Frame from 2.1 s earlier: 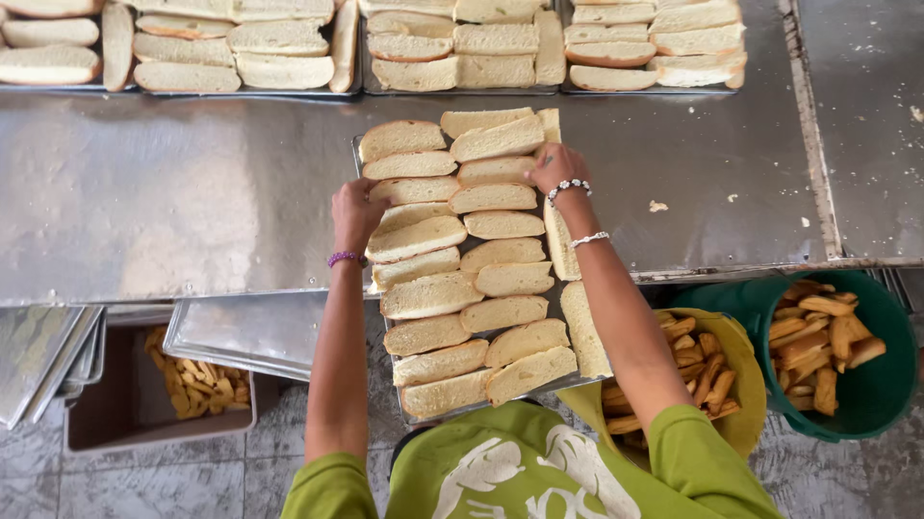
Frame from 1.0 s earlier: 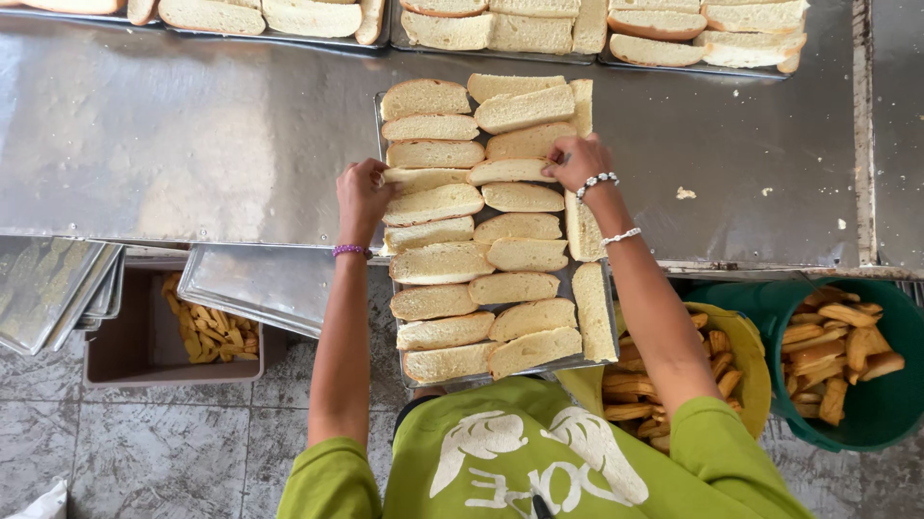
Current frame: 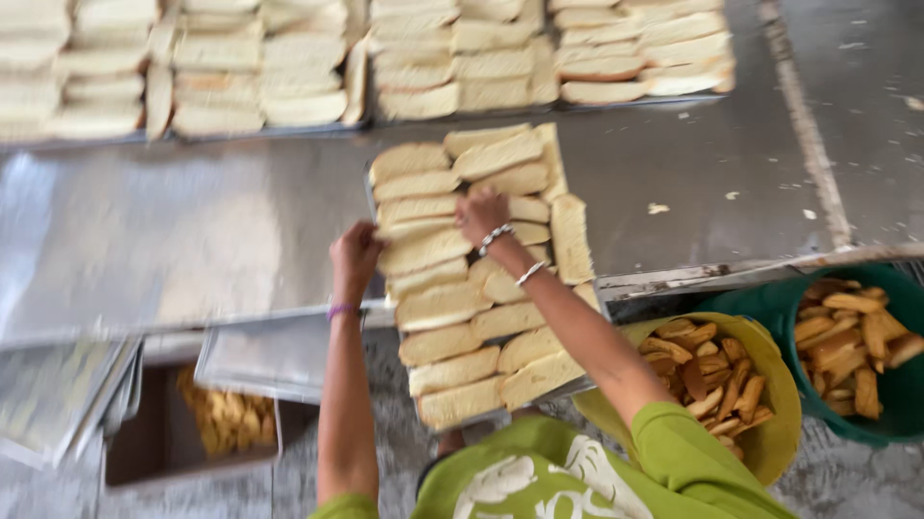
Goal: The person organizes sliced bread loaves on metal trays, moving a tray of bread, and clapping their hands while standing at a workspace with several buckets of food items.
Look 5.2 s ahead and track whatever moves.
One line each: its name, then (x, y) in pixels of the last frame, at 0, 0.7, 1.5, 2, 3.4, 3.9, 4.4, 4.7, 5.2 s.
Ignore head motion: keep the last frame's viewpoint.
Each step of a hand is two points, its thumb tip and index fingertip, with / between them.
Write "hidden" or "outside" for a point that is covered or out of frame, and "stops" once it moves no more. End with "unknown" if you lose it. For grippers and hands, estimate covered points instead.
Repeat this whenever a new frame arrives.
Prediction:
left hand: (384, 240)/(373, 226) (444, 267)/(439, 241) (441, 273)/(445, 240) (400, 295)/(386, 292) (421, 354)/(405, 350) (425, 367)/(406, 360) (432, 374)/(414, 362) (445, 408)/(430, 388) (449, 410)/(425, 389)
right hand: (462, 220)/(462, 217) (545, 227)/(545, 220) (535, 235)/(533, 234) (535, 258)/(546, 254) (549, 312)/(564, 309) (568, 328)/(582, 320) (574, 336)/(585, 320) (563, 396)/(540, 366) (572, 387)/(583, 339)

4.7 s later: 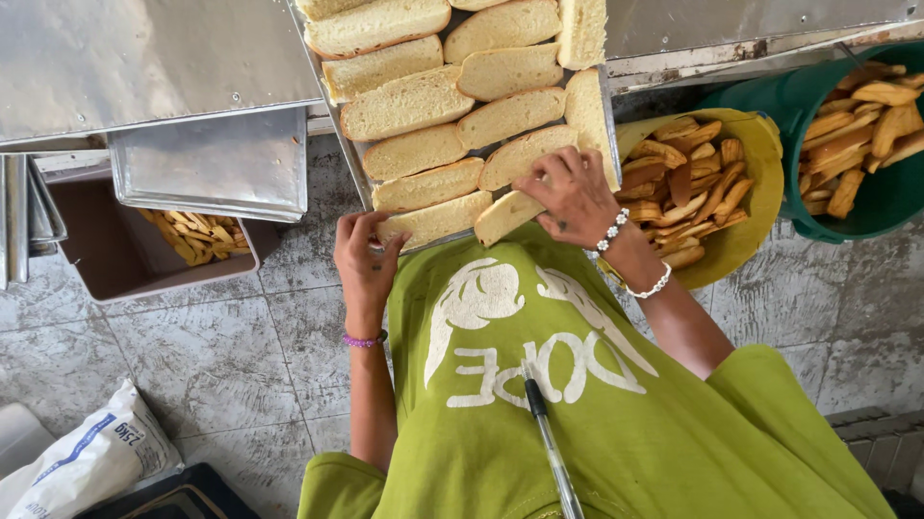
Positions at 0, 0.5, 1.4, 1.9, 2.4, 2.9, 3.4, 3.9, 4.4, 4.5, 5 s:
metal tray of sliced bread: (459, 75) (459, 75) (459, 75) (459, 75) (459, 75) (459, 75) (459, 75) (459, 75) (428, 78) (399, 104) (145, 209)
long bread slice: (582, 29) (582, 29) (582, 29) outside outside outside outside outside (563, 1) (528, 14) (248, 115)
left hand: (406, 236)/(385, 215) (409, 238)/(378, 217) (514, 219)/(493, 149) (489, 191)/(458, 137) (456, 172)/(417, 122) (441, 200)/(389, 167) (380, 206)/(351, 185) (358, 202)/(373, 182) (367, 227)/(372, 207) (354, 245)/(359, 225) (153, 314)/(158, 294)
right hand: (541, 217)/(517, 184) (552, 207)/(573, 149) outside outside outside outside outside (618, 119)/(593, 118) (613, 105)/(597, 103) (589, 112)/(574, 110) (371, 176)/(365, 170)

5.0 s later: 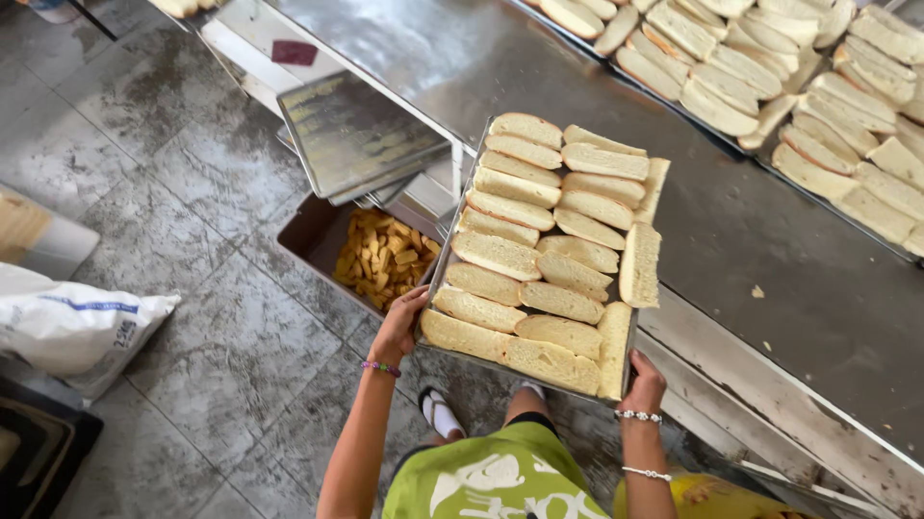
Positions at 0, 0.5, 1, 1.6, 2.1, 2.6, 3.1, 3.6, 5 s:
metal tray of sliced bread: (546, 252) (404, 138) (327, 38) (318, 13) stops
long bread slice: (640, 265) (489, 150) (402, 66) (381, 39) (381, 39) (381, 39) (380, 26) stops
left hand: (427, 294)/(437, 287) (264, 191)/(298, 182) (189, 84)/(231, 66) (194, 84)/(238, 81) (401, 260)/(407, 268) (434, 198)/(443, 201) (404, 40)/(409, 14) stops
right hand: (639, 350)/(633, 344) (489, 232)/(488, 228) (392, 140)/(391, 139) (380, 131)/(382, 129) (479, 276)/(478, 268) (556, 266)/(552, 258) (521, 159)/(516, 159) outside (440, 31)/(469, 1)

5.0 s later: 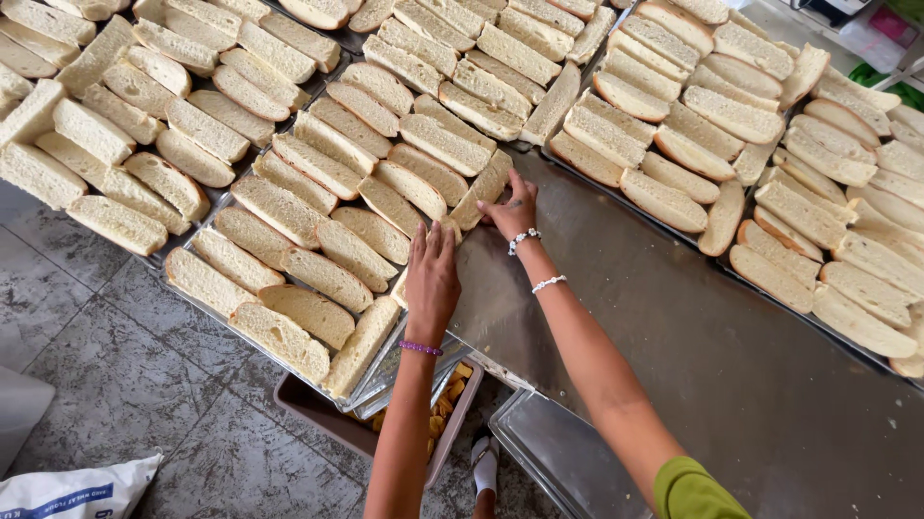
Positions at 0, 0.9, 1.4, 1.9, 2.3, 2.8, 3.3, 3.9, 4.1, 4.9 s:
left hand: (440, 263)/(447, 229) (610, 371)/(611, 342) outside outside outside outside outside outside outside outside
right hand: (478, 204)/(513, 167) (620, 355)/(634, 334) outside outside outside outside outside outside outside outside

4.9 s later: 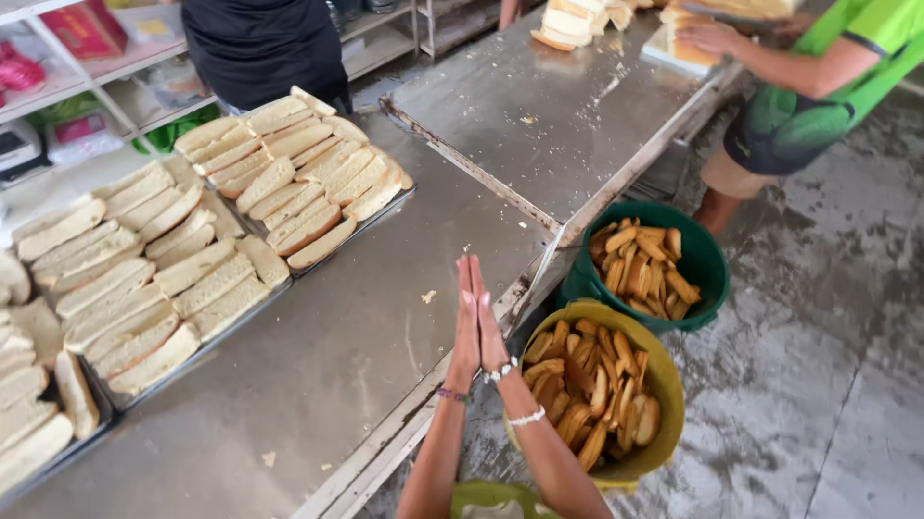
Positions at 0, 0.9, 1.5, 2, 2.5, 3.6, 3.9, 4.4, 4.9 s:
left hand: (467, 294)/(461, 261) (446, 442)/(418, 382) outside/(319, 482) outside outside outside outside outside outside
right hand: (486, 299)/(476, 262) (510, 422)/(481, 367) outside/(407, 458) outside outside outside outside outside outside

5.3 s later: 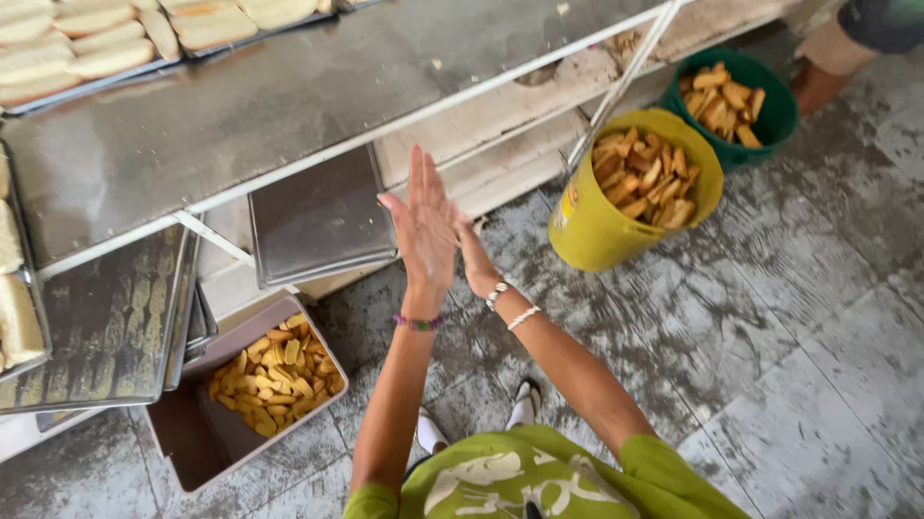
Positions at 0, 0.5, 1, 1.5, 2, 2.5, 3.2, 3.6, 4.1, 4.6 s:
left hand: (397, 209)/(420, 168) (394, 204)/(404, 176) (434, 211)/(433, 201) (453, 218)/(449, 208) (521, 204)/(500, 199) (636, 147)/(610, 124) outside outside outside outside
right hand: (454, 212)/(449, 202) (457, 236)/(449, 198) (499, 219)/(480, 167) (614, 201)/(576, 132) (758, 143)/(707, 76) (726, 97)/(662, 92) outside outside outside outside

